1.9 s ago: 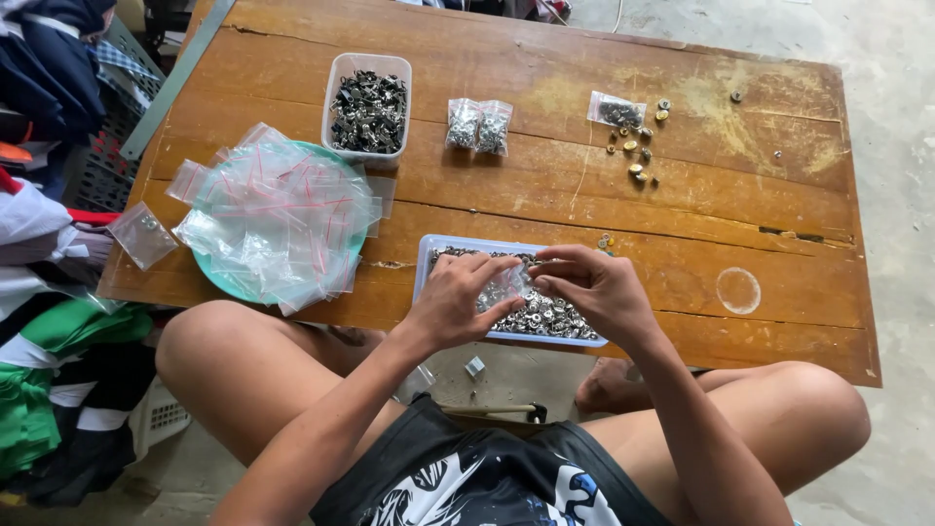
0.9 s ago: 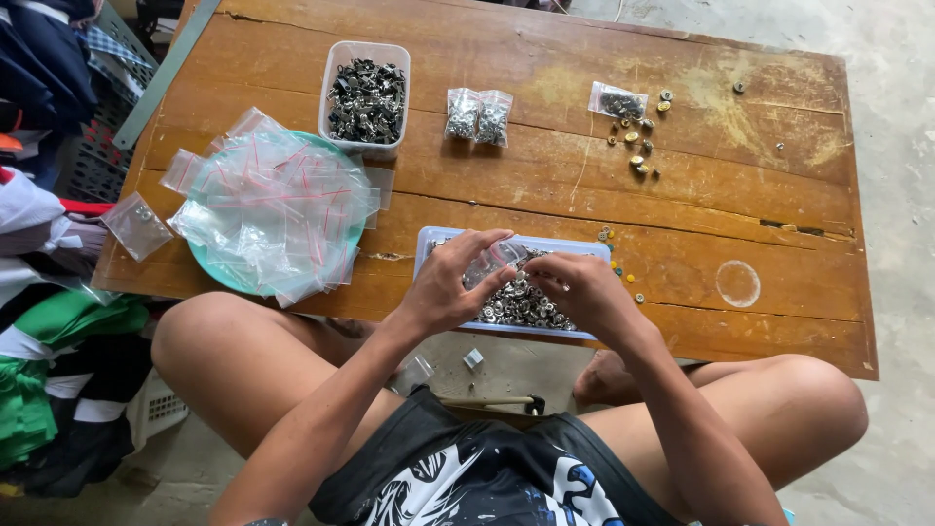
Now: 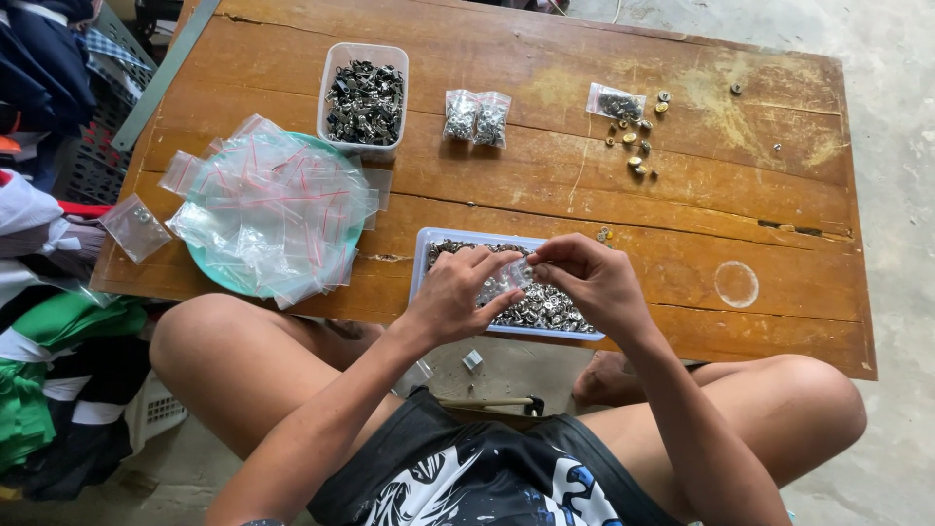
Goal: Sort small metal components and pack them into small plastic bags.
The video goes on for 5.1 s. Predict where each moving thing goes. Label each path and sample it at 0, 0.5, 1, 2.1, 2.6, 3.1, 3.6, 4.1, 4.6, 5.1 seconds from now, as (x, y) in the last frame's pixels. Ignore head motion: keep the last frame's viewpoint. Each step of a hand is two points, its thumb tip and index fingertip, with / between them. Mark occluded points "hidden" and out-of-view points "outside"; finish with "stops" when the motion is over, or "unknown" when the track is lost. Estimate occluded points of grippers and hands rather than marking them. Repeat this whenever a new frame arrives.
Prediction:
small clear zip bag: (505, 279) (485, 254) (486, 257) (503, 273) (484, 255) (475, 238) (480, 251) (495, 265) (502, 281) (500, 271)
left hand: (522, 294)/(523, 253) (509, 265)/(510, 227) (508, 267)/(511, 229) (517, 286)/(519, 246) (511, 265)/(511, 232) (495, 245)/(497, 210) (503, 257)/(503, 229) (514, 275)/(514, 239) (525, 293)/(524, 254) (517, 279)/(521, 247)
right hand: (537, 271)/(534, 252) (543, 280)/(548, 254) (533, 286)/(516, 276) (554, 265)/(538, 245) (540, 257)/(535, 244) (513, 291)/(502, 286) (543, 277)/(532, 263) (565, 264)/(543, 249) (546, 272)/(532, 254) (552, 261)/(546, 247)

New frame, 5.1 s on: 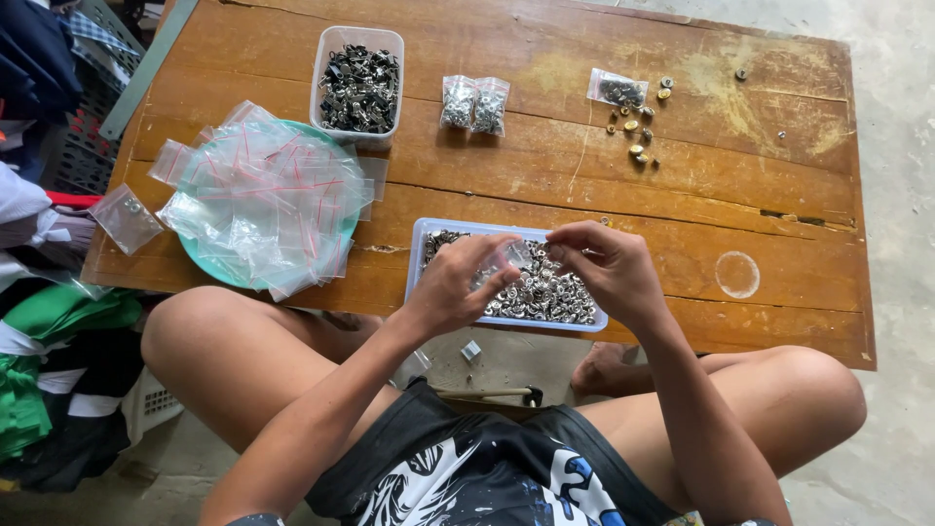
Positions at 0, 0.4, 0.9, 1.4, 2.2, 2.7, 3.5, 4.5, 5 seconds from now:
small clear zip bag: (500, 263) (477, 241) (485, 249) (492, 251) (500, 267) (504, 269) (475, 241) (493, 247) (491, 255)
left hand: (518, 272)/(521, 239) (498, 251)/(502, 215) (506, 259)/(508, 220) (508, 263)/(514, 224) (517, 278)/(521, 238) (516, 279)/(516, 241) (498, 249)/(500, 216) (508, 260)/(510, 225) (509, 265)/(511, 228)
right hand: (552, 253)/(547, 239) (552, 283)/(554, 256) (523, 277)/(507, 255) (546, 262)/(532, 255) (546, 265)/(534, 253) (548, 268)/(533, 240) (549, 264)/(536, 247) (539, 263)/(530, 253) (541, 260)/(532, 246)

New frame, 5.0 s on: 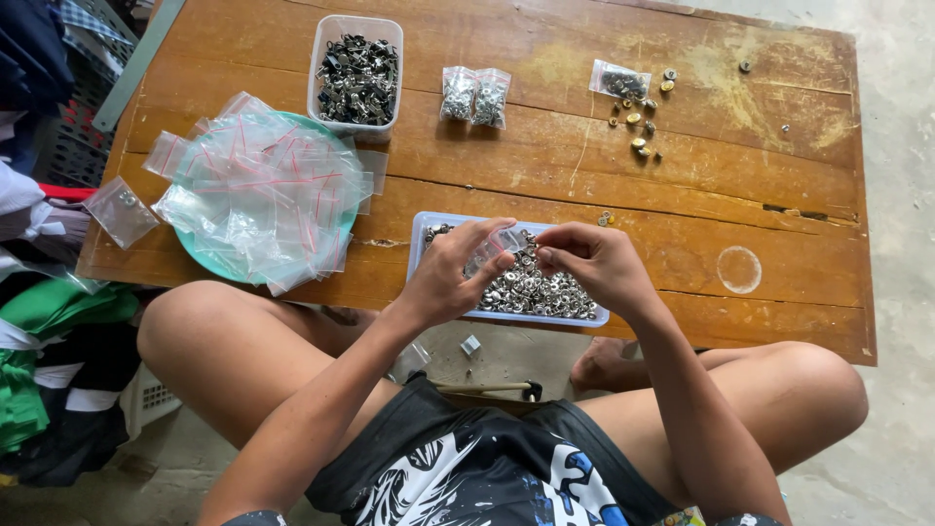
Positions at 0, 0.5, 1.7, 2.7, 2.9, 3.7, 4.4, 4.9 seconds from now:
small clear zip bag: (494, 250) (507, 267) (492, 246) (496, 249) (502, 258) (478, 230) (473, 228) (479, 232)
left hand: (512, 260)/(515, 223) (524, 279)/(527, 240) (510, 257)/(510, 221) (512, 258)/(509, 226) (519, 267)/(514, 235) (495, 238)/(500, 209) stops
right hand: (544, 255)/(536, 241) (540, 257)/(534, 237) (536, 260)/(526, 248) (563, 247)/(547, 235) (563, 248)/(545, 233) (565, 258)/(550, 245) (539, 267)/(528, 252) (545, 270)/(538, 261)

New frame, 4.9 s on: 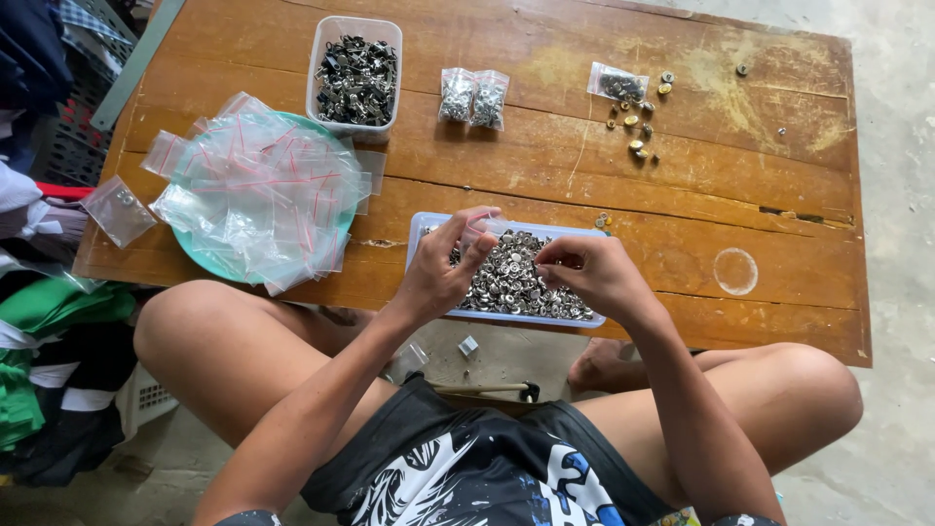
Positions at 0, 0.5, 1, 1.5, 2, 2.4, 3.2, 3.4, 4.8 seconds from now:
small clear zip bag: (478, 232) (485, 245) (503, 264) (508, 260) (471, 226) (477, 231) (496, 251) (501, 254) (490, 241)
left hand: (494, 241)/(498, 214) (503, 250)/(507, 221) (516, 273)/(519, 236) (518, 272)/(521, 238) (484, 235)/(490, 204) (490, 239)/(496, 209) (511, 262)/(515, 225) (513, 264)/(517, 227) (505, 256)/(504, 217)
right hand: (543, 270)/(536, 261) (542, 271)/(527, 259) (545, 264)/(531, 247) (546, 254)/(541, 237) (508, 280)/(498, 276) (541, 264)/(530, 258) (552, 259)/(539, 253) (552, 258)/(537, 250) (533, 278)/(520, 256)

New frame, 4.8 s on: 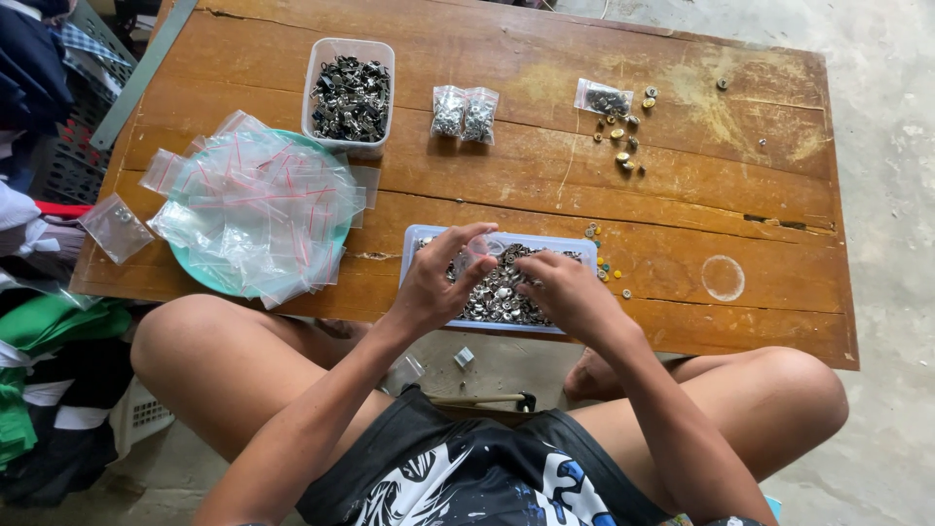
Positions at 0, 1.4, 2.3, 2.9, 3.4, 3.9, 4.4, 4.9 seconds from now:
small clear zip bag: (481, 251) (495, 283) (471, 245) (463, 244) (467, 244) (474, 254) (497, 274) (481, 258)
left hand: (496, 266)/(495, 228) (512, 294)/(517, 259) (486, 256)/(491, 227) (479, 251)/(485, 223) (484, 253)/(488, 227) (490, 263)/(493, 234) (511, 287)/(509, 253) (500, 270)/(498, 241)
right hand: (525, 288)/(511, 266) (522, 276)/(506, 270) (488, 299)/(479, 263) (531, 273)/(517, 267) (530, 281)/(522, 276) (539, 285)/(528, 273) (529, 275)/(520, 259) (553, 263)/(553, 253)

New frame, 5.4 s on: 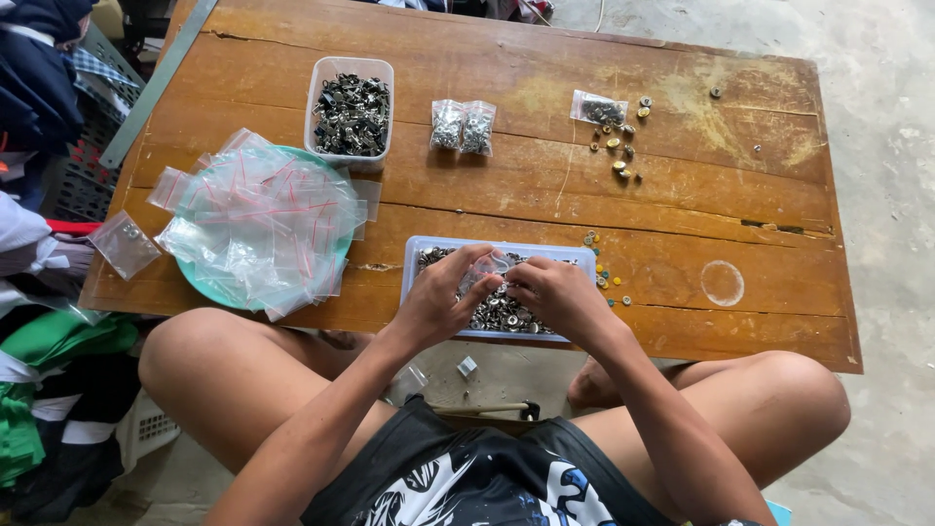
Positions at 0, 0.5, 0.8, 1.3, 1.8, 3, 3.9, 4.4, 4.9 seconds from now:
right hand: (513, 291)/(507, 282) (523, 282)/(520, 278) (528, 290)/(517, 284) (526, 286)/(519, 281) (527, 293)/(522, 288) (528, 273)/(517, 268) (549, 275)/(545, 269) (495, 311)/(501, 281) (526, 282)/(511, 274)

